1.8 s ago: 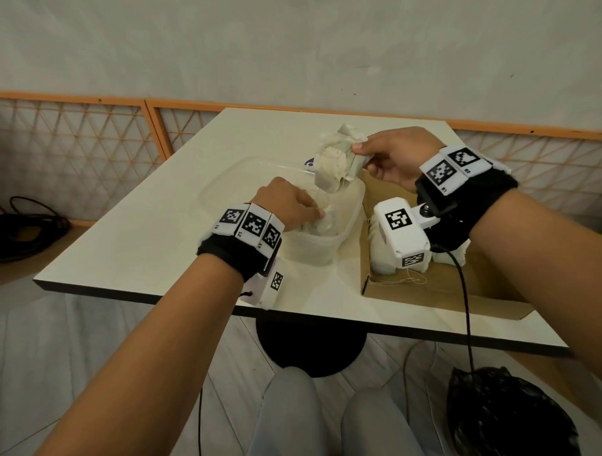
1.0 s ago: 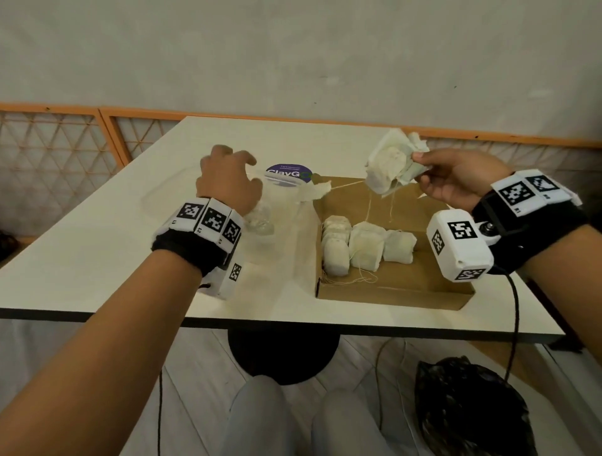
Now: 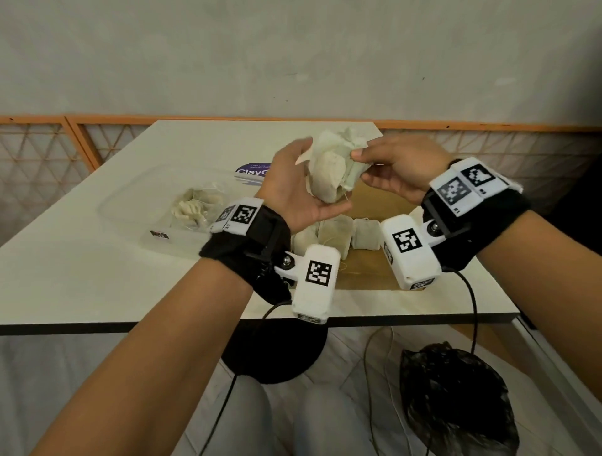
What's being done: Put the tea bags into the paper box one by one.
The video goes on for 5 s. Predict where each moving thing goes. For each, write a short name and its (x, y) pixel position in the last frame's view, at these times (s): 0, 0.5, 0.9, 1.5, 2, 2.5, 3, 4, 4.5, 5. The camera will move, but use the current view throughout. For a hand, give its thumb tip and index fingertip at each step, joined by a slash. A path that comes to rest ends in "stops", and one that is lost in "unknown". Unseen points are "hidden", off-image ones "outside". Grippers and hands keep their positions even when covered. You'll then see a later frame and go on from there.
bunch of white tea bags: (333, 165) (311, 203) (301, 213) (285, 209) (283, 208) (283, 208) (297, 220) (304, 228) (296, 217) (297, 215)
white tea bag: hidden hidden hidden hidden hidden hidden hidden (333, 233) (353, 244) (359, 252)
left hand: (320, 145)/(342, 158) (319, 191)/(322, 194) (309, 204)/(312, 205) (288, 196)/(293, 195) (286, 196)/(290, 193) (288, 196)/(291, 194) (303, 188)/(322, 202) (330, 224)/(323, 225) (309, 199)/(310, 207) (307, 198)/(308, 204)
right hand: (349, 153)/(354, 152) (357, 198)/(357, 190) (338, 266)/(338, 272) (332, 260)/(322, 251) (332, 251)/(325, 234) (355, 245)/(345, 240) (312, 213)/(315, 198) (330, 213)/(326, 182) (356, 230)/(351, 227) (356, 239)/(356, 239)

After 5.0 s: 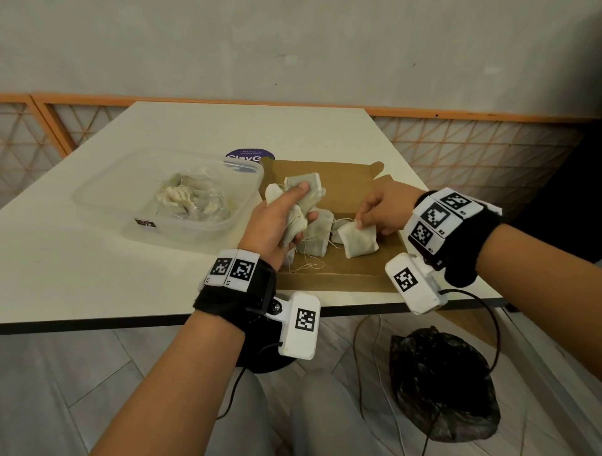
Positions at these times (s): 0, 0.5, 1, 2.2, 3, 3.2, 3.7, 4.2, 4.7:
bunch of white tea bags: (296, 201) (296, 202) (297, 203) (297, 202) (295, 205) (286, 209) (286, 194) (249, 186) (247, 185)
white tea bag: (358, 240) (347, 236) (348, 235) (342, 229) (343, 233) (343, 233) (343, 233) (342, 223) (330, 223)
white tea bag: hidden hidden hidden hidden hidden (315, 205) (328, 169) (282, 182) (284, 183)
left hand: (308, 183)/(308, 190) (307, 183)/(310, 188) (307, 184)/(309, 190) (305, 182)/(310, 186) (298, 174)/(309, 186) (298, 179)/(306, 187) (318, 180)/(311, 179) (272, 180)/(267, 181) (269, 181)/(259, 187)
right hand: (356, 226)/(356, 226) (359, 235)/(356, 233) (354, 241)/(357, 248) (347, 229)/(341, 227) (323, 202)/(323, 193) (336, 212)/(336, 207) (349, 180)/(349, 178) (324, 254)/(316, 259) (336, 221)/(324, 201)

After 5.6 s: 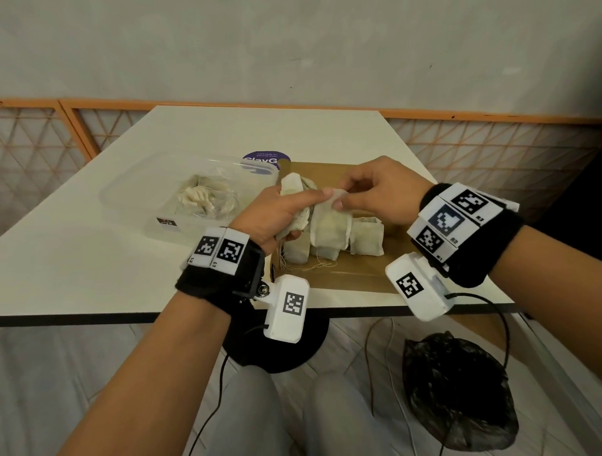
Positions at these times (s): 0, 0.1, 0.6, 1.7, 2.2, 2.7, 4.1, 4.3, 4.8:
bunch of white tea bags: (294, 199) (286, 201) (281, 209) (303, 210) (296, 207) (293, 207) (296, 208) (301, 207) (309, 203)
white tea bag: (331, 223) (336, 215) (328, 242) (331, 242) (331, 242) (327, 232) (327, 234) (331, 243) (331, 243)
left hand: (335, 189)/(323, 194) (312, 185)/(306, 193) (303, 188)/(299, 196) (322, 185)/(319, 194) (312, 180)/(311, 190) (308, 180)/(310, 192) (308, 179)/(311, 191) (303, 173)/(317, 190) (313, 183)/(325, 187)
right hand: (331, 206)/(334, 200) (341, 208)/(344, 206) (330, 230)/(328, 226) (372, 237)/(368, 242) (364, 235)/(359, 226) (328, 251)/(321, 256) (330, 246)/(316, 249) (338, 214)/(334, 214) (326, 193)/(330, 189)

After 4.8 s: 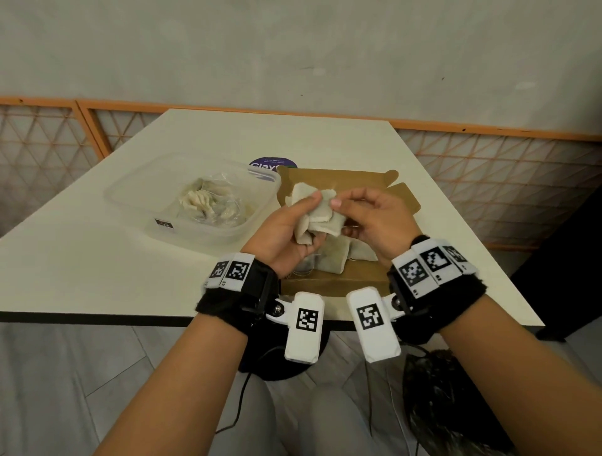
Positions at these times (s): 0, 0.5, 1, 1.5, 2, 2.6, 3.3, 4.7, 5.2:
bunch of white tea bags: (312, 212) (298, 207) (304, 209) (308, 208) (309, 210) (307, 212) (315, 215) (297, 210) (297, 211)
white tea bag: (326, 223) (329, 217) (338, 215) (355, 196) (342, 205) (355, 202) (348, 216) (375, 251) (367, 245)
left hand: (317, 192)/(329, 197) (306, 187)/(315, 191) (329, 203)/(327, 202) (315, 195)/(323, 195) (321, 183)/(335, 198) (322, 194)/(330, 196) (337, 199)/(344, 210) (307, 188)/(317, 198) (308, 188)/(319, 199)
right hand: (329, 203)/(333, 199) (332, 221)/(339, 210) (334, 221)/(334, 187) (348, 206)/(347, 191) (339, 211)/(343, 183) (364, 195)/(352, 162) (339, 209)/(335, 200) (378, 242)/(376, 239) (346, 264)/(348, 246)

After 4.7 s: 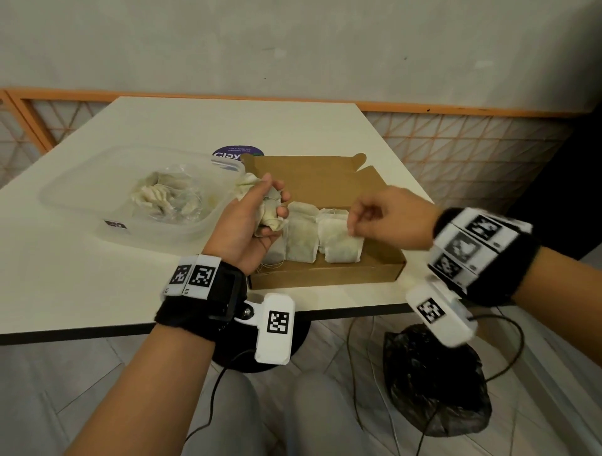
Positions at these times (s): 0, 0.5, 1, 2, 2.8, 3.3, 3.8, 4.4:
bunch of white tea bags: (262, 200) (262, 201) (274, 202) (255, 194) (243, 198) (255, 191) (246, 191) (261, 191)
white tea bag: (341, 239) (333, 233) hidden hidden hidden (329, 240) stops
white tea bag: hidden hidden (291, 210) (293, 196) (280, 186) (304, 195) (283, 192) (299, 198)
left hand: (271, 175)/(282, 186) (272, 176)/(284, 186) (265, 176)/(292, 185) (287, 191)/(288, 190) (271, 188)/(269, 183) (289, 179)/(290, 186) (289, 188)/(278, 194) (297, 197)/(296, 199)
right hand: (348, 228)/(346, 225) (317, 252)/(320, 234) (278, 210)/(289, 200) (297, 207)/(299, 206) (288, 219)/(295, 197) (309, 200)/(308, 182) (302, 260)/(331, 263) (294, 188)/(298, 187)

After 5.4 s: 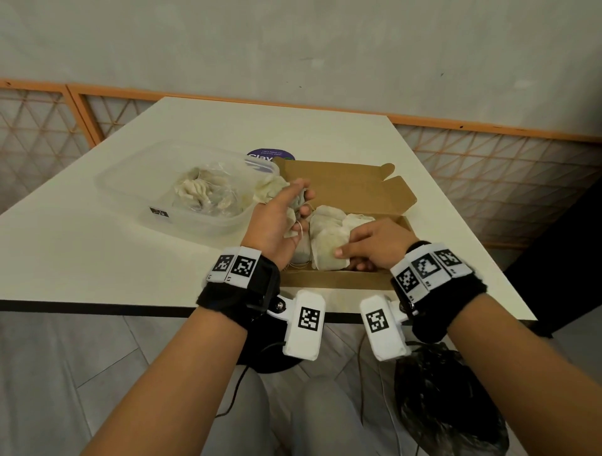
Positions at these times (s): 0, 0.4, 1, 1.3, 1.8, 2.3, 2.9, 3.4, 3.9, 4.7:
bunch of white tea bags: (277, 192) (276, 194) (298, 207) (299, 192) (304, 199) (291, 198) (255, 219) (254, 231) (288, 218) (351, 202)
white tea bag: hidden hidden hidden (314, 211) (343, 209) (366, 246) (301, 258) (298, 250) (302, 261) (302, 261)
left hand: (303, 183)/(309, 185) (304, 184)/(309, 187) (291, 167)/(316, 187) (299, 179)/(321, 187) (334, 190)/(332, 192) (308, 184)/(313, 188) (262, 199)/(269, 202) (249, 206)/(270, 217) (280, 175)/(311, 206) (326, 198)/(333, 199)
right hand: (333, 254)/(351, 254) (341, 236)/(353, 231) (326, 212)/(331, 209) (310, 207)/(317, 206) (343, 192)/(343, 189) (364, 228)/(358, 226) (297, 253)/(291, 249) (283, 264)/(286, 266) (280, 226)/(274, 203) (366, 199)/(361, 201)

